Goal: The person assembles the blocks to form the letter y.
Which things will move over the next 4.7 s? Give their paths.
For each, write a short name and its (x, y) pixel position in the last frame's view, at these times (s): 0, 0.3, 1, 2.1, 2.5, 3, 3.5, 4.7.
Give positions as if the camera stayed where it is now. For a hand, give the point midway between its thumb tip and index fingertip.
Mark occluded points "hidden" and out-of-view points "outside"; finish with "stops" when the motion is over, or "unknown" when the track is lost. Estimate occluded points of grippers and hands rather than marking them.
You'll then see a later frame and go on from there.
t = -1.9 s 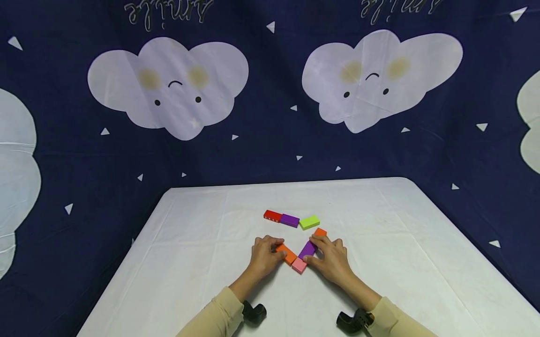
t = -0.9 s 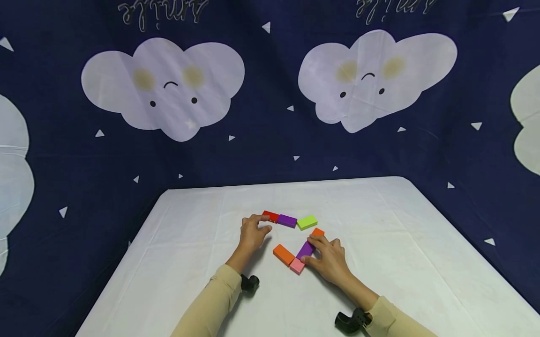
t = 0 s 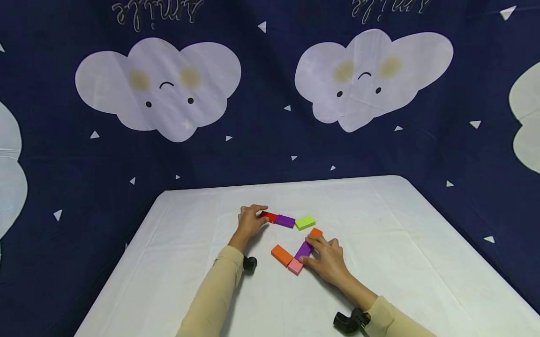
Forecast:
red block: (269, 217) (269, 217) (266, 218) (261, 233) (264, 240) stops
left hand: (269, 213) (269, 214) (263, 217) (257, 233) (260, 239) stops

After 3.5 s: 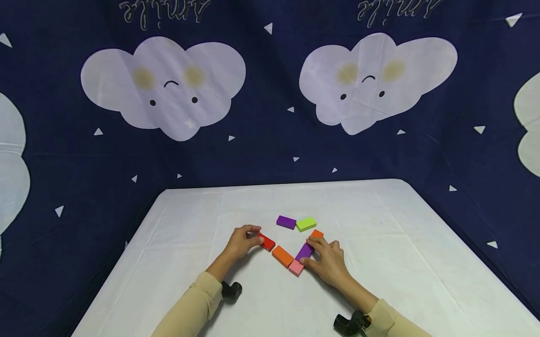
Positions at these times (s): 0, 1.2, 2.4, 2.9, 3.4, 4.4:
left hand: (263, 235) (265, 237) (270, 237) (270, 237) (270, 236) (277, 220)

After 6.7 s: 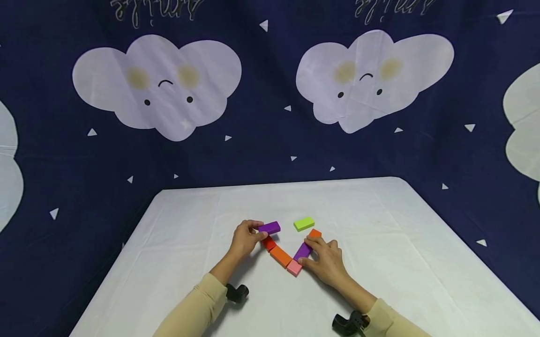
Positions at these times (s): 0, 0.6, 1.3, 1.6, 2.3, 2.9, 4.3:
purple block: (269, 228) (271, 257) (280, 279) (280, 282) stops
left hand: (265, 230) (269, 261) (277, 283) (278, 286) (278, 280) (280, 282) (285, 287)

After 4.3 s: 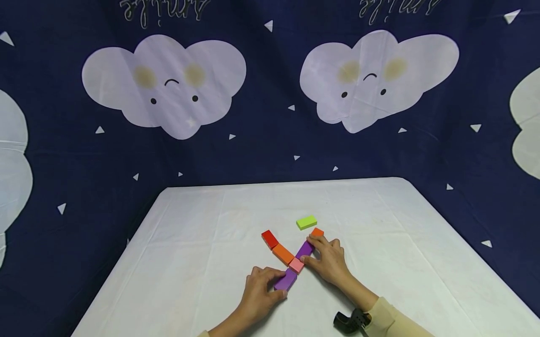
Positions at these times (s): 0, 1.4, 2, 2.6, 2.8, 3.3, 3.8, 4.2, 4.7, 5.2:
left hand: (287, 285) (289, 281) (283, 259) (289, 229) (289, 224) (295, 220) (301, 220) (302, 222) (302, 224) (294, 219)

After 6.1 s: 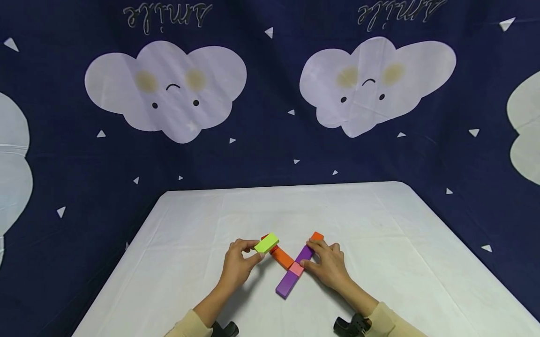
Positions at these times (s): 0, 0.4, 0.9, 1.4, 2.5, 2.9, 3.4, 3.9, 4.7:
lime green block: (267, 243) (262, 269) (264, 294) (267, 304) (267, 306) (267, 307) (269, 307) stops
left hand: (262, 249) (258, 275) (260, 302) (263, 313) (264, 306) (265, 311) (268, 312) stops

